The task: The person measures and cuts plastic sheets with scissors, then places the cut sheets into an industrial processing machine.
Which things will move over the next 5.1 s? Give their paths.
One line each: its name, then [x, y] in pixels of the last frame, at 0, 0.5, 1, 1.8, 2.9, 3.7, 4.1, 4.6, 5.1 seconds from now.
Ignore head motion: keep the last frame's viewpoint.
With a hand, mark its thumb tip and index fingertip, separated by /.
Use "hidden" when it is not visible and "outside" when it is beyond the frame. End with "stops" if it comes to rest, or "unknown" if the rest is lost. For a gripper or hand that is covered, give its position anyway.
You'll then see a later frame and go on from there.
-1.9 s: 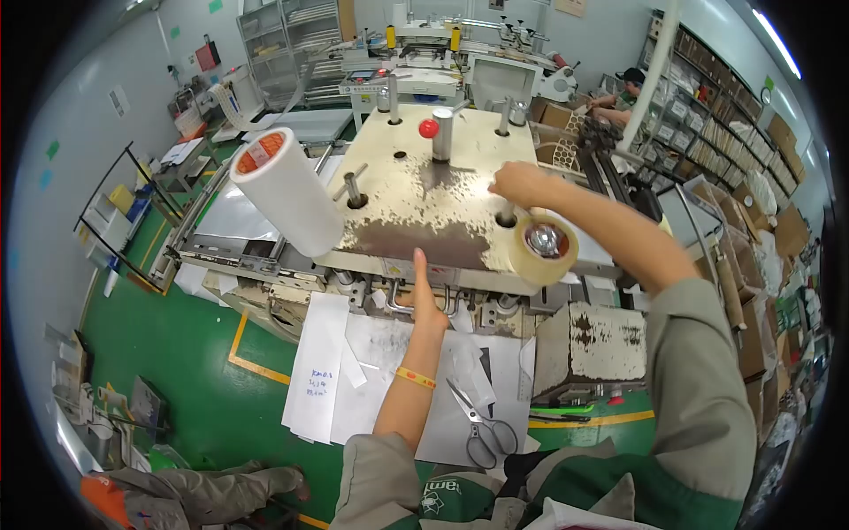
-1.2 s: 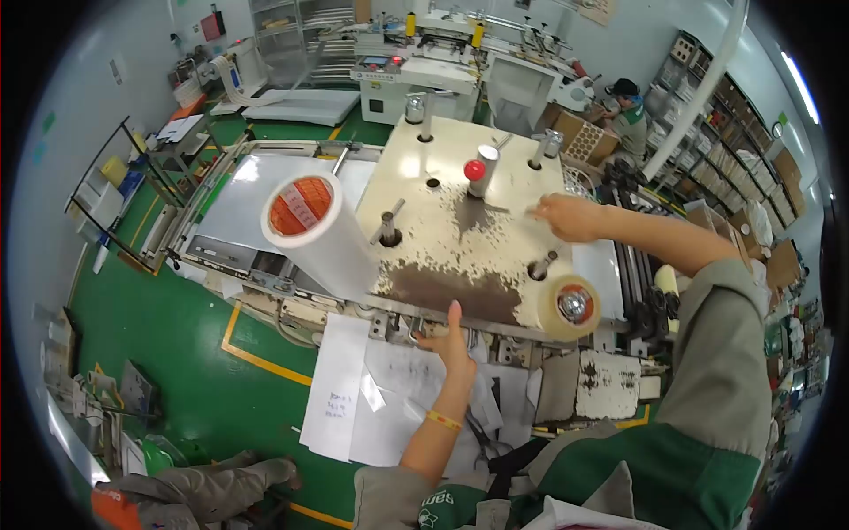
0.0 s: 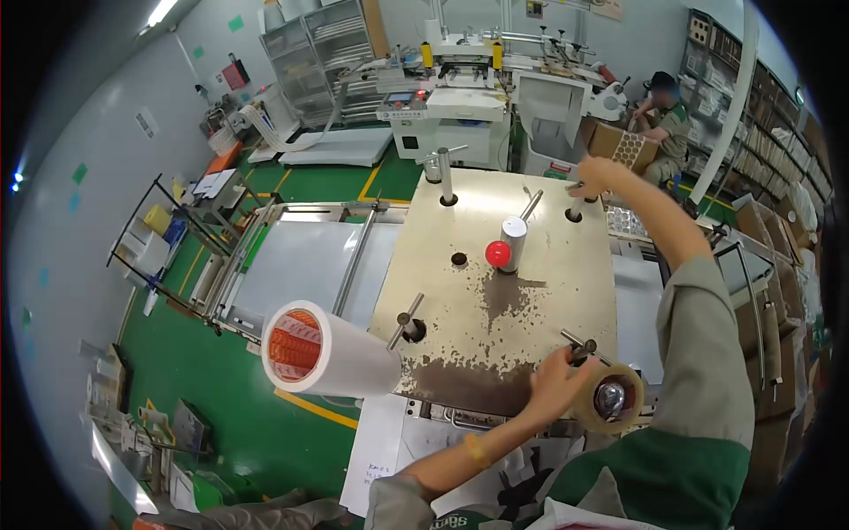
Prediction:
large white tape roll: [332, 352] [332, 352] [332, 352] [332, 352] [332, 352] [164, 468] outside [274, 401] [316, 343]
metal T-handle bolt: [446, 172] [446, 172] [446, 179] [446, 180] [438, 190] stops
metal T-handle bolt: [406, 322] [406, 322] [406, 322] [406, 322] [406, 322] [414, 311] [399, 346] [396, 357] [402, 385]
left hand: [596, 365]/[575, 353] [611, 360]/[574, 345] [601, 359]/[577, 348] [579, 351]/[568, 332] [544, 394]/[494, 365] unknown
right hand: [583, 188]/[588, 179] [569, 190]/[586, 187] [432, 150]/[432, 150] [428, 159]/[434, 157] [481, 225]/[460, 204] [396, 289]/[404, 304] [416, 350]/[401, 345] [389, 358]/[385, 331] [614, 395]/[610, 374]

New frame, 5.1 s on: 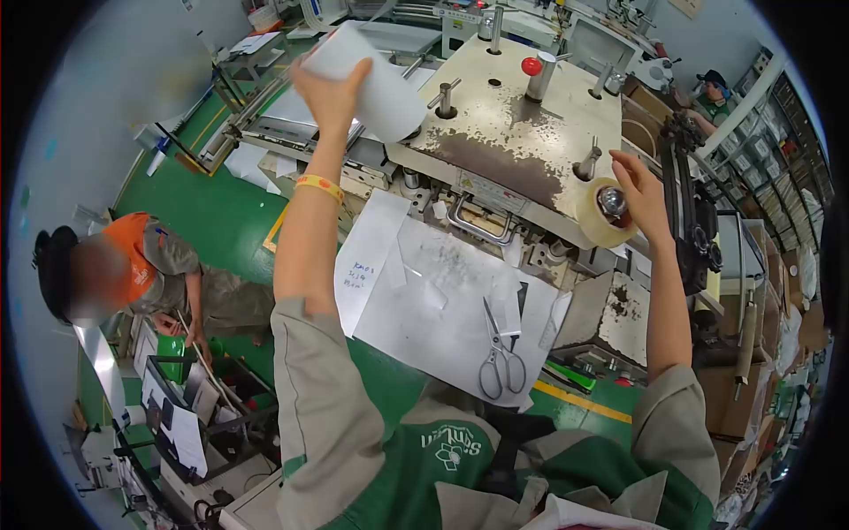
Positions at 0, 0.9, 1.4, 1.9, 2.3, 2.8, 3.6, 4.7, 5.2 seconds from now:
large white tape roll: [367, 83] [413, 75] [435, 73] [435, 73] [435, 73] [435, 73] [435, 73] [435, 73] hidden
white sheet with blue writing: [367, 261] [343, 294] [334, 291] [361, 355] [403, 363] [405, 348] [410, 339] [402, 319] [406, 320]
left hand: [373, 62]/[305, 53] [367, 287]/[339, 264] [354, 280]/[335, 264] [364, 363]/[365, 337] [397, 377]/[397, 361] [392, 375]/[389, 355] [386, 375]/[384, 351] [371, 317]/[372, 299] [374, 324]/[377, 301]
right hand: [618, 167]/[614, 155] [496, 381]/[496, 371] [388, 276]/[399, 262] [404, 284]/[396, 278] [456, 311]/[489, 290] [449, 299]/[470, 281] [464, 297]/[475, 285] [481, 299]/[491, 289] [478, 294]/[488, 287]

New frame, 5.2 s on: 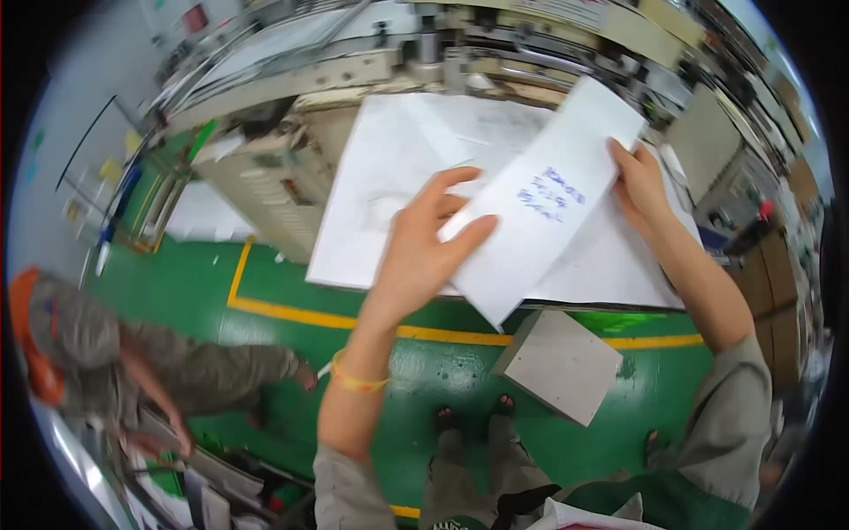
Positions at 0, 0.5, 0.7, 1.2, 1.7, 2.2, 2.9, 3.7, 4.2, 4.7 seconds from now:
white sheet with blue writing: [547, 199] [542, 162] [540, 150] [556, 138] [576, 112] [567, 93] stops
left hand: [492, 225]/[476, 177] [503, 186]/[497, 174] [511, 178]/[507, 179] [531, 150]/[523, 148] [553, 118]/[547, 124] [545, 95]/[537, 99] [553, 96]/[546, 98] stops
right hand: [613, 139]/[611, 137] [592, 103]/[594, 102] [589, 90]/[586, 89] [608, 89]/[597, 92] [770, 227]/[774, 221] [747, 230]/[743, 224] [740, 233]/[736, 215] [737, 232]/[739, 216] stops

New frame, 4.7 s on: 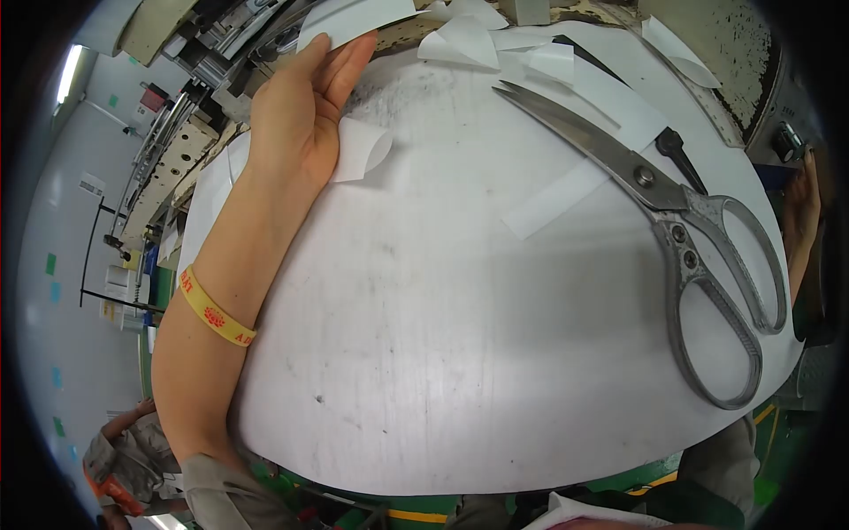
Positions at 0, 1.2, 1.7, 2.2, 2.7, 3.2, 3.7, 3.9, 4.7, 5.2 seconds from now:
white sheet with blue writing: [358, 16] [348, 18] [354, 14] [316, 49] [249, 395] [237, 397] [80, 398] [110, 415] [190, 377] [178, 385]
left hand: [317, 41]/[336, 45] [320, 41]/[335, 44] [315, 43]/[332, 47] [220, 191]/[254, 188] outside outside [108, 463]/[117, 422] [107, 429]/[116, 402] [137, 339]/[146, 322] [133, 341]/[142, 333]

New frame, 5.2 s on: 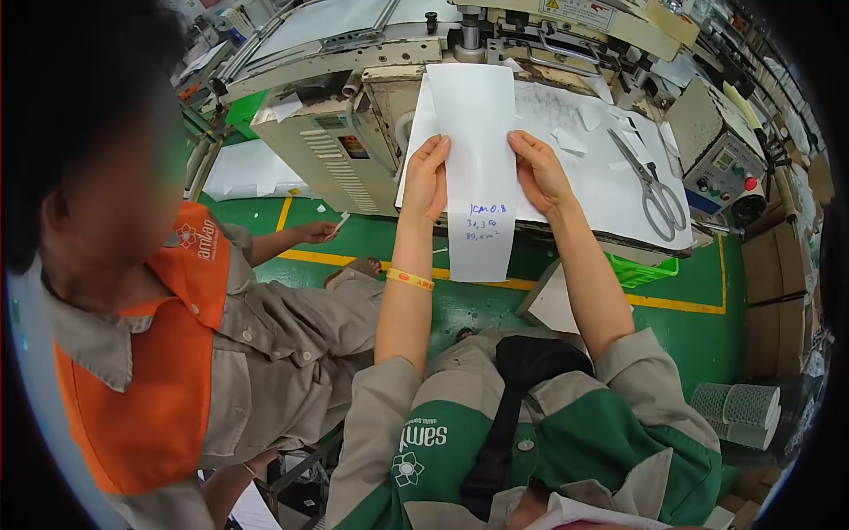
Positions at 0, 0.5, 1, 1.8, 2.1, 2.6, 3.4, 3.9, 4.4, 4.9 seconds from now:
white sheet with blue writing: [479, 172] [473, 170] [414, 159] [239, 112] stops
white strip with curled scrap: [483, 105] [483, 105] [483, 105] [483, 105] [483, 105] [483, 105] [480, 109] [488, 117] [527, 135] [508, 117]
bunch of white paper scraps: [590, 115] [590, 115] [590, 115] [590, 115] [590, 115] [611, 93] [661, 135] [590, 99] [493, 85] [553, 86]
left hand: [445, 139]/[454, 138] [433, 139]/[441, 135] [368, 136]/[376, 123] unknown

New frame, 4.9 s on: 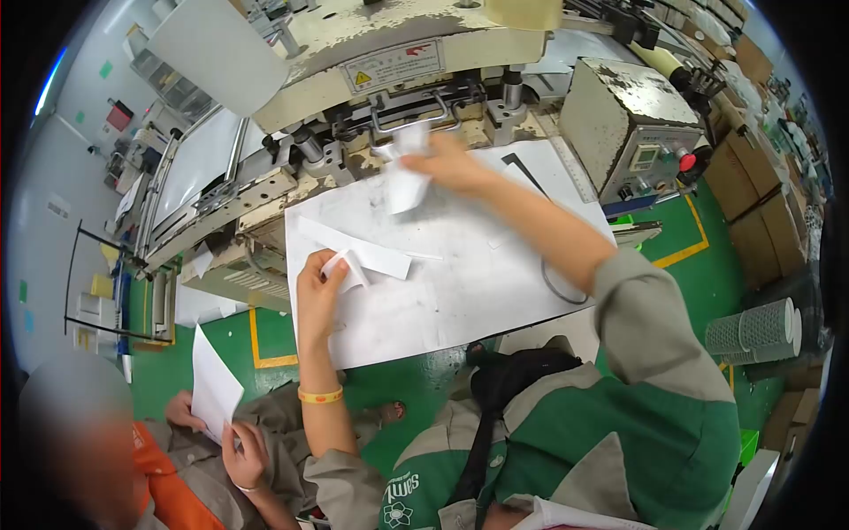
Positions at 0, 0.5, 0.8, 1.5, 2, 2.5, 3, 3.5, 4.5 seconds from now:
white strip with curled scrap: [354, 254] [444, 241] [461, 211] [764, 274] [819, 222] hidden hidden hidden hidden
bunch of white paper scraps: [406, 170] [524, 201] [513, 193] [783, 305] hidden hidden hidden hidden hidden
left hand: [345, 261]/[342, 258] [437, 241]/[427, 239] [450, 215]/[438, 214] [763, 278]/[760, 275] [822, 227]/[820, 223] unknown
right hand: [405, 160]/[416, 154] [522, 195]/[530, 175] [519, 185]/[527, 169] [784, 309]/[787, 303] unknown

